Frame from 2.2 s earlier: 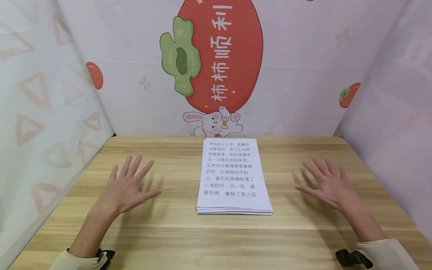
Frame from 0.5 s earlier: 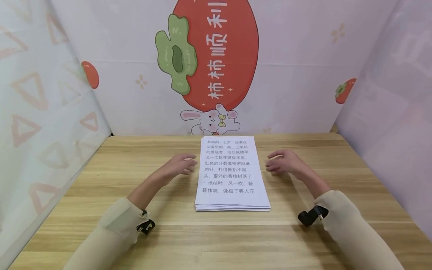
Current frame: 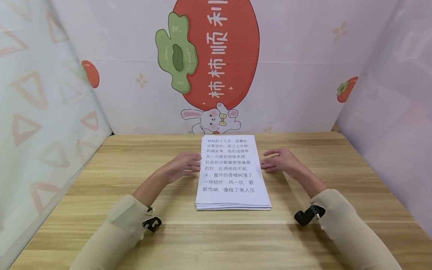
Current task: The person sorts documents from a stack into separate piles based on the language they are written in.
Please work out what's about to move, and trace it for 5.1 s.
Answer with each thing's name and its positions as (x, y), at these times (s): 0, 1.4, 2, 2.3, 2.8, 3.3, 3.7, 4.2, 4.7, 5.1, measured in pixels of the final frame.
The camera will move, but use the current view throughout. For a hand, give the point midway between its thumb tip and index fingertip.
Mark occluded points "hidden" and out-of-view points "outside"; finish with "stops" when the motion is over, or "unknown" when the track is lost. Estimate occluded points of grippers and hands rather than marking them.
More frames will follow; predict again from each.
white sheet with Chinese text: (231, 167) (231, 167) (229, 165) (223, 163) (209, 159) (196, 157) (186, 157) (172, 158) (163, 160) (160, 164)
left hand: (200, 158) (202, 157) (201, 158) (194, 156) (178, 153) (164, 151) (155, 149) (141, 149) (132, 151) (129, 154)
right hand: (264, 158) (260, 156) (257, 155) (252, 152) (239, 150) (227, 150) (217, 152) (203, 153) (194, 155) (194, 156)

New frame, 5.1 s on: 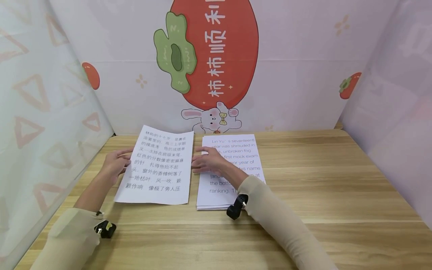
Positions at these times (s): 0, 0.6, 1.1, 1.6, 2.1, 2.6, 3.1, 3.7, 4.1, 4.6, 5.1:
left hand: (129, 155) (129, 159) (128, 160) (135, 157) (159, 155) (182, 157) (194, 160) (194, 159) stops
right hand: (194, 156) (192, 155) (191, 157) (194, 156) (219, 152) (252, 151) (264, 155) (264, 157) (265, 155) (264, 156) (262, 158)

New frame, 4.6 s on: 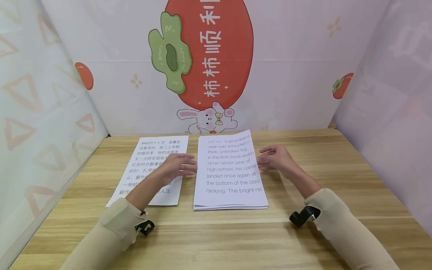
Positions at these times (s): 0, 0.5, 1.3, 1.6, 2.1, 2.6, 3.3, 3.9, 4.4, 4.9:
white sheet with English text: (227, 167) (228, 166) (230, 163) (229, 162) (227, 160) (228, 158) (240, 157) (270, 157) (284, 157) (298, 159)
left hand: (191, 159) (194, 159) (197, 161) (196, 160) (196, 161) (197, 162) (209, 156) (240, 151) (253, 150) (269, 153)
right hand: (260, 155) (258, 157) (259, 156) (259, 155) (257, 154) (259, 153) (270, 152) (298, 146) (311, 147) unknown

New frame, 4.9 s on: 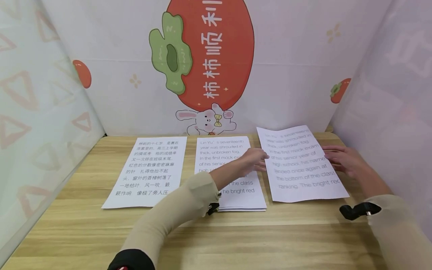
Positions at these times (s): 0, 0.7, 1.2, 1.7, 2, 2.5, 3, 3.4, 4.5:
left hand: (268, 155) (274, 162) (269, 159) (242, 154) (223, 156) (199, 157) (193, 159) stops

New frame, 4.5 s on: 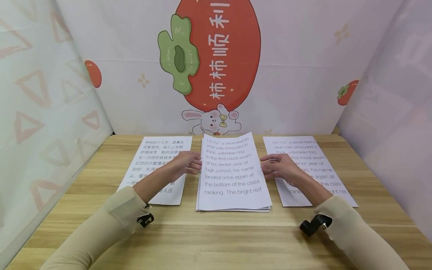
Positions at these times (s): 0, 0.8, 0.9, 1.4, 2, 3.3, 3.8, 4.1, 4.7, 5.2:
white sheet with English text: (232, 169) (242, 164) (247, 162) (268, 162) (285, 164) (307, 166) (303, 166) stops
left hand: (199, 157) (212, 157) (218, 156) (240, 156) (257, 159) (284, 168) (278, 166) (264, 162) (226, 156) (206, 159)
right hand: (262, 163) (270, 158) (276, 156) (296, 154) (311, 154) (337, 157) (344, 163) (334, 158) (287, 162) (271, 164)

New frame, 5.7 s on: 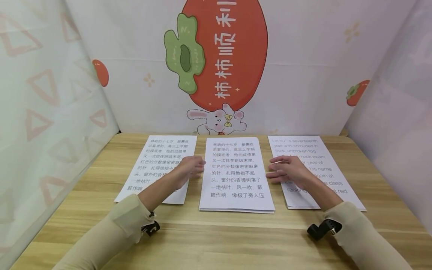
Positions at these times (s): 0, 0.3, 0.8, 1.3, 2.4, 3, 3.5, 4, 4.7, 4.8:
white sheet with Chinese text: (235, 170) (235, 170) (235, 170) (235, 170) (235, 170) (235, 170) (234, 169) (237, 165) (240, 159) (240, 161)

